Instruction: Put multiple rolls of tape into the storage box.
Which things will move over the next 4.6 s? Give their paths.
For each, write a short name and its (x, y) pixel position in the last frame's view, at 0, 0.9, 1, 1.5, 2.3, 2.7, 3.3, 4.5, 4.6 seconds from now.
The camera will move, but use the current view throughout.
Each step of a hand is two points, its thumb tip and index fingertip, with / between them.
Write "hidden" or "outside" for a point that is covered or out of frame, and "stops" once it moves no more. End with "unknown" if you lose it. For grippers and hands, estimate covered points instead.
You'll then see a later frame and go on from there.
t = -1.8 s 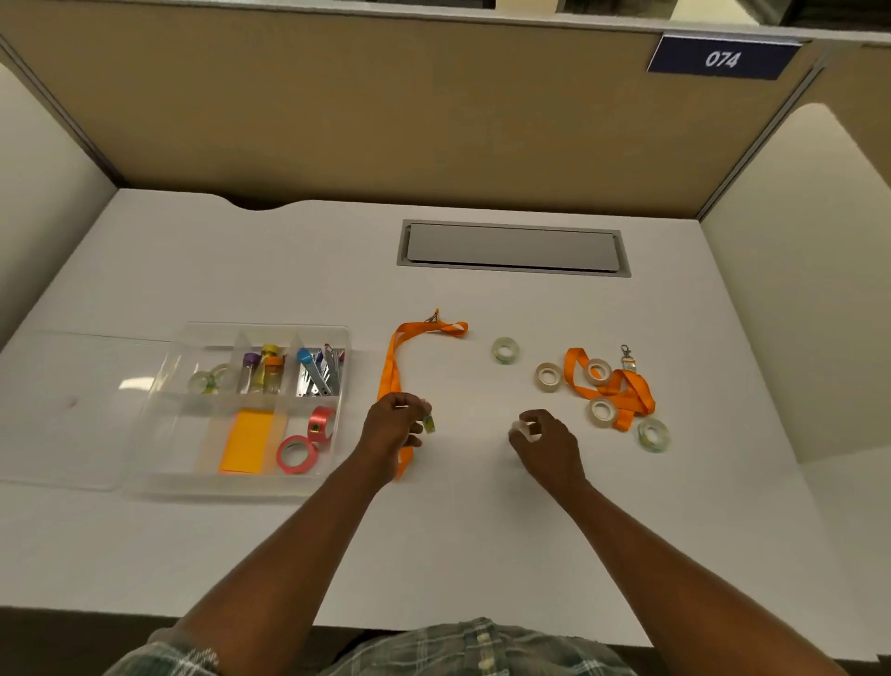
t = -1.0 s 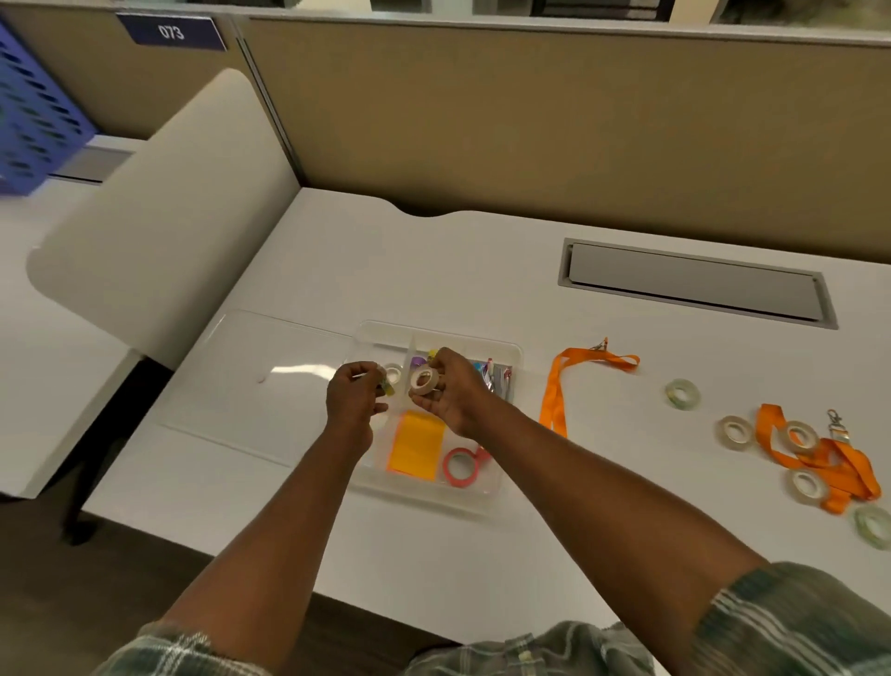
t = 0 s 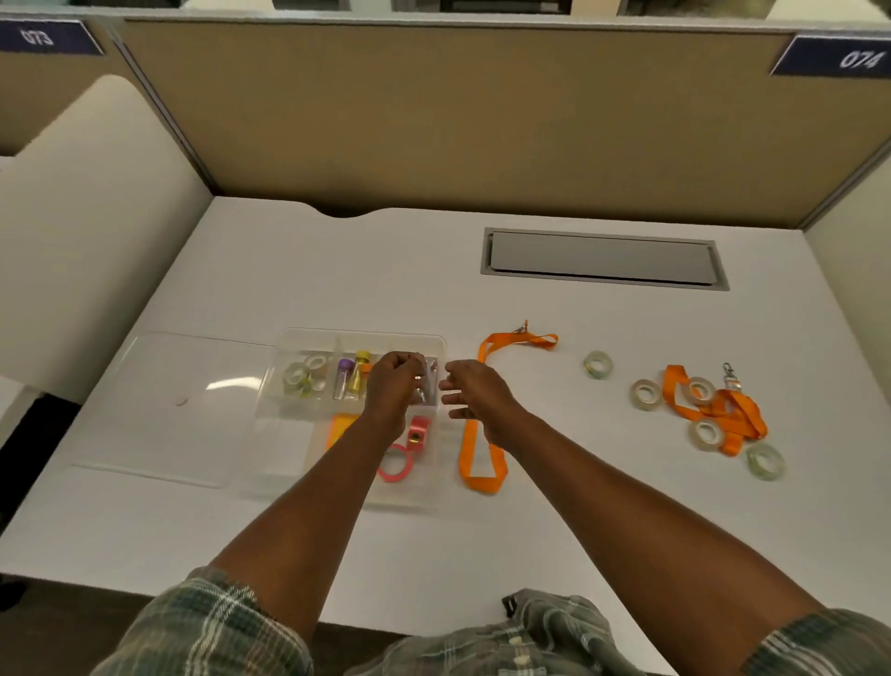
clear tape roll: (706, 433) (706, 433) (704, 432) (611, 421) (447, 403) (289, 383) hidden hidden hidden
clear tape roll: (764, 461) (764, 461) (760, 454) (706, 481) (495, 406) (335, 373) hidden hidden hidden
clear tape roll: (646, 394) (646, 394) (646, 394) (646, 394) (646, 394) (646, 394) (646, 394) (635, 406) (632, 421)
left hand: (420, 364)/(425, 363) (712, 478)/(712, 450) (710, 488)/(713, 452) (638, 472)/(648, 449) (430, 393)/(455, 396) (269, 364)/(292, 371) (280, 347)/(308, 357) (584, 402)/(577, 415) (595, 405)/(587, 418)
right hand: (449, 371)/(440, 373) (743, 494)/(766, 449) (744, 500)/(763, 453) (702, 492)/(720, 465) (502, 390)/(481, 392) (339, 355)/(333, 362) (349, 340)/(342, 350) (638, 431)/(645, 409) (635, 434)/(643, 420)

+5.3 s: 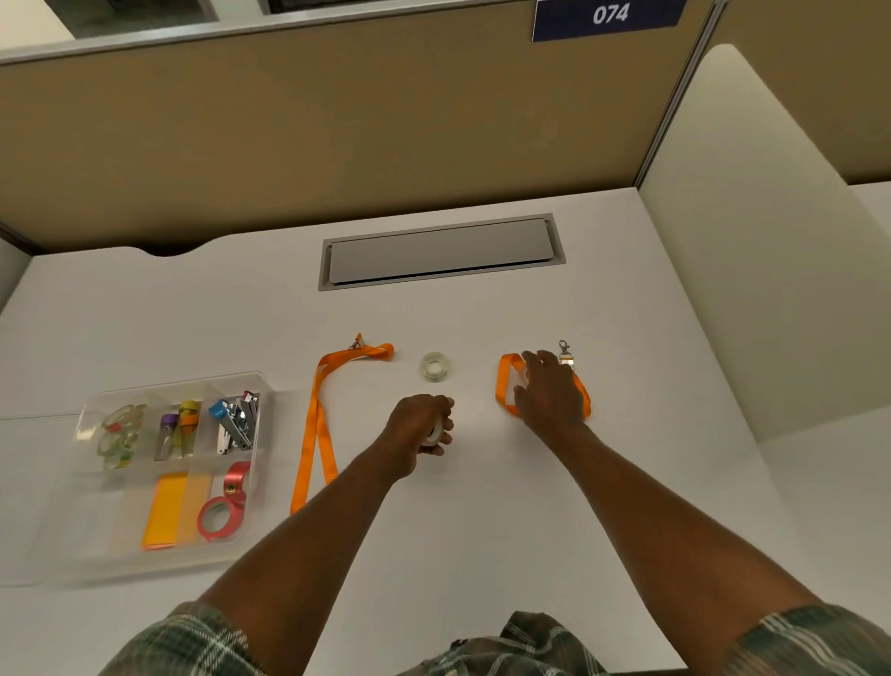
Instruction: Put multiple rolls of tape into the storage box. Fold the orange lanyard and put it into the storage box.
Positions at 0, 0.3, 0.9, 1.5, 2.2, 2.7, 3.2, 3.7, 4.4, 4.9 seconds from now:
clear tape roll: (433, 431) (433, 401) (371, 417) (300, 435) (73, 466) hidden hidden hidden hidden hidden
clear tape roll: (529, 383) (528, 387) (504, 402) (360, 415) (125, 430) hidden hidden hidden hidden hidden
clear tape roll: (434, 367) (434, 367) (436, 395) (332, 414) (88, 449) hidden hidden hidden hidden hidden
orange lanyard: (315, 415) (315, 415) (315, 415) (315, 415) (315, 415) (315, 415) (315, 415) (315, 415) (315, 415) (389, 431)
clear compartment storage box: (167, 471) (167, 471) (167, 471) (167, 471) (167, 471) (167, 471) (172, 476) (203, 471) (272, 462) (260, 467)
left hand: (448, 404)/(450, 416) (450, 401)/(442, 403) (453, 408)/(444, 406) (308, 407)/(318, 407) (52, 440)/(57, 437) (81, 429)/(72, 411) (87, 442)/(57, 440) (122, 451)/(89, 452) (198, 437)/(167, 437) (282, 407)/(254, 368)
right hand: (523, 389)/(527, 357) (524, 390)/(537, 362) (514, 397)/(499, 396) (356, 400)/(351, 408) (109, 416)/(107, 423) (82, 408)/(104, 411) (188, 415)/(211, 395) (266, 449)/(272, 411) (348, 443)/(361, 410) (394, 460)/(406, 455)

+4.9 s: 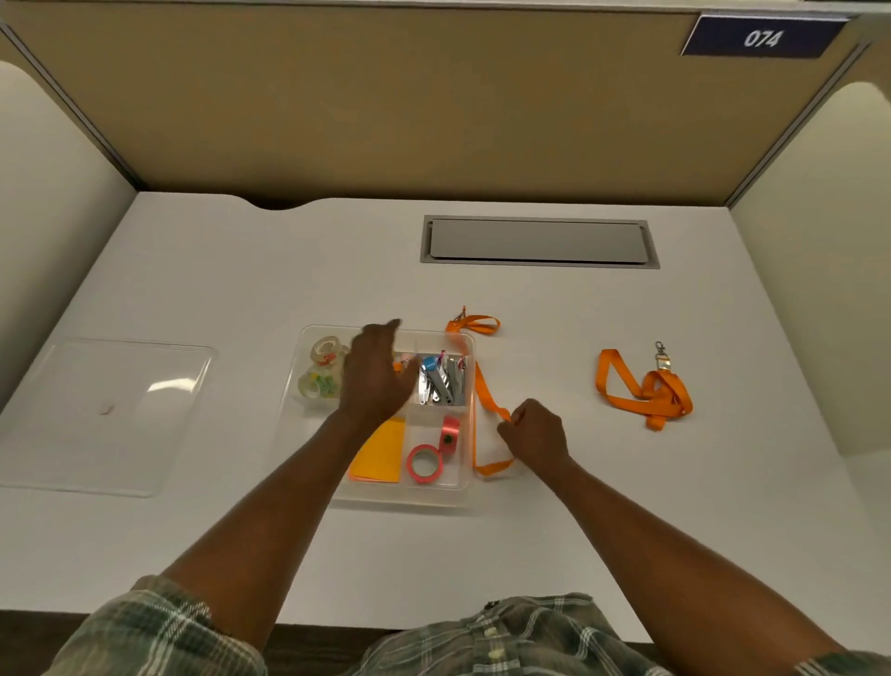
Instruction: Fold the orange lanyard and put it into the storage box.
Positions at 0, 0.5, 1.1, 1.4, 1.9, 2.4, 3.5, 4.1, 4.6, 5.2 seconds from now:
orange lanyard: (489, 401) (563, 310) (566, 322) (567, 355) (520, 367) (569, 366) (462, 378) (433, 337) (347, 359) (278, 388)
orange lanyard: (649, 390) (649, 390) (649, 390) (649, 390) (642, 393) (589, 311) (515, 297) (448, 340) (362, 365) (287, 390)
left hand: (422, 359)/(396, 320) (584, 350)/(579, 333) (580, 283)/(602, 300) (577, 297)/(599, 308) (549, 316)/(554, 326) (640, 332)/(617, 311) (520, 300)/(519, 302) (404, 311)/(393, 324) (341, 334)/(353, 321) (290, 386)/(283, 381)
right hand: (506, 426)/(514, 423) (598, 266)/(580, 247) (617, 389)/(608, 381) (609, 411)/(614, 378) (611, 420)/(608, 406) (704, 222)/(680, 209) (600, 286)/(586, 277) (447, 364)/(443, 357) (321, 331)/(326, 306) (277, 368)/(283, 375)

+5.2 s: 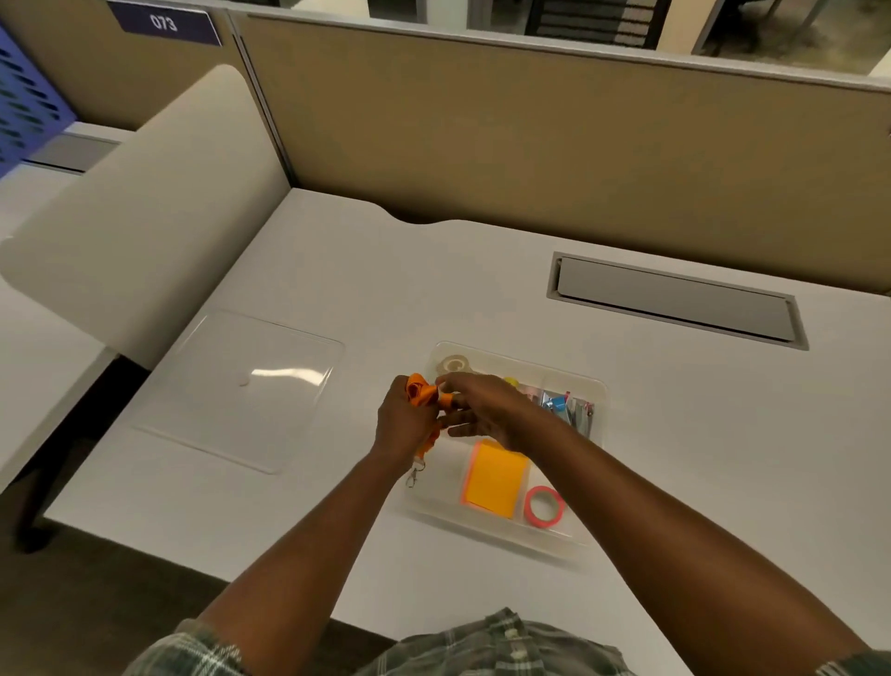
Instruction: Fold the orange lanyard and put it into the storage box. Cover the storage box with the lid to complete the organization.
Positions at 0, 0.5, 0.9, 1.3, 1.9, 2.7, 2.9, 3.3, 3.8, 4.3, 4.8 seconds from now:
orange lanyard: (423, 399) (433, 412) (452, 449) (425, 447) (425, 455) (437, 456) stops
orange lanyard: (426, 401) (433, 412) (452, 449) (425, 446) (424, 455) (437, 456) stops
clear plastic lid: (241, 389) (241, 389) (241, 389) (241, 389) (266, 400) (501, 266) (538, 332) (511, 419) (498, 436) (495, 443) (495, 450)
left hand: (435, 399)/(430, 394) (444, 425)/(435, 395) (464, 458)/(452, 403) (331, 423)/(317, 410) (321, 444)/(320, 430) (447, 300)/(435, 272) (443, 342)/(444, 314) (419, 411)/(422, 394) (412, 425)/(408, 412) (414, 420)/(413, 403) (480, 386)/(465, 341)
right hand: (438, 382)/(434, 389) (481, 397)/(463, 411) (459, 416)/(452, 422) (430, 469)/(433, 464) (413, 493)/(424, 435) (615, 333)/(634, 330) (651, 350)/(639, 360) (615, 438)/(614, 432) (613, 443)/(601, 435) (609, 453)/(593, 462) (565, 398)/(598, 366)

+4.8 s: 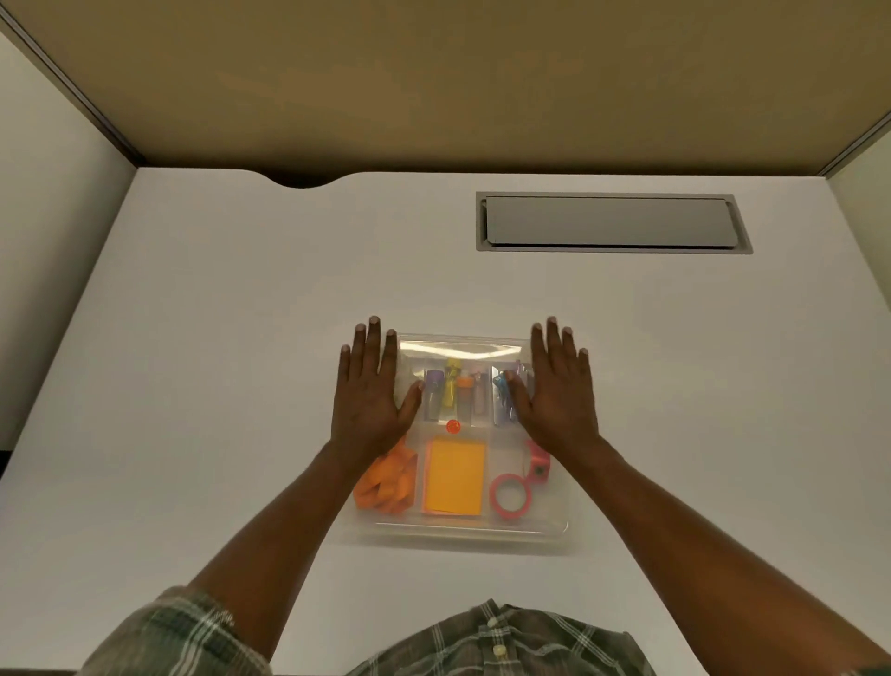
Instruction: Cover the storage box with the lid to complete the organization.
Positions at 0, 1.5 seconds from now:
clear plastic lid: (454, 429) (419, 415)
left hand: (415, 383)/(387, 333) (407, 471)/(360, 395)
right hand: (513, 375)/(542, 330) (430, 480)/(464, 407)

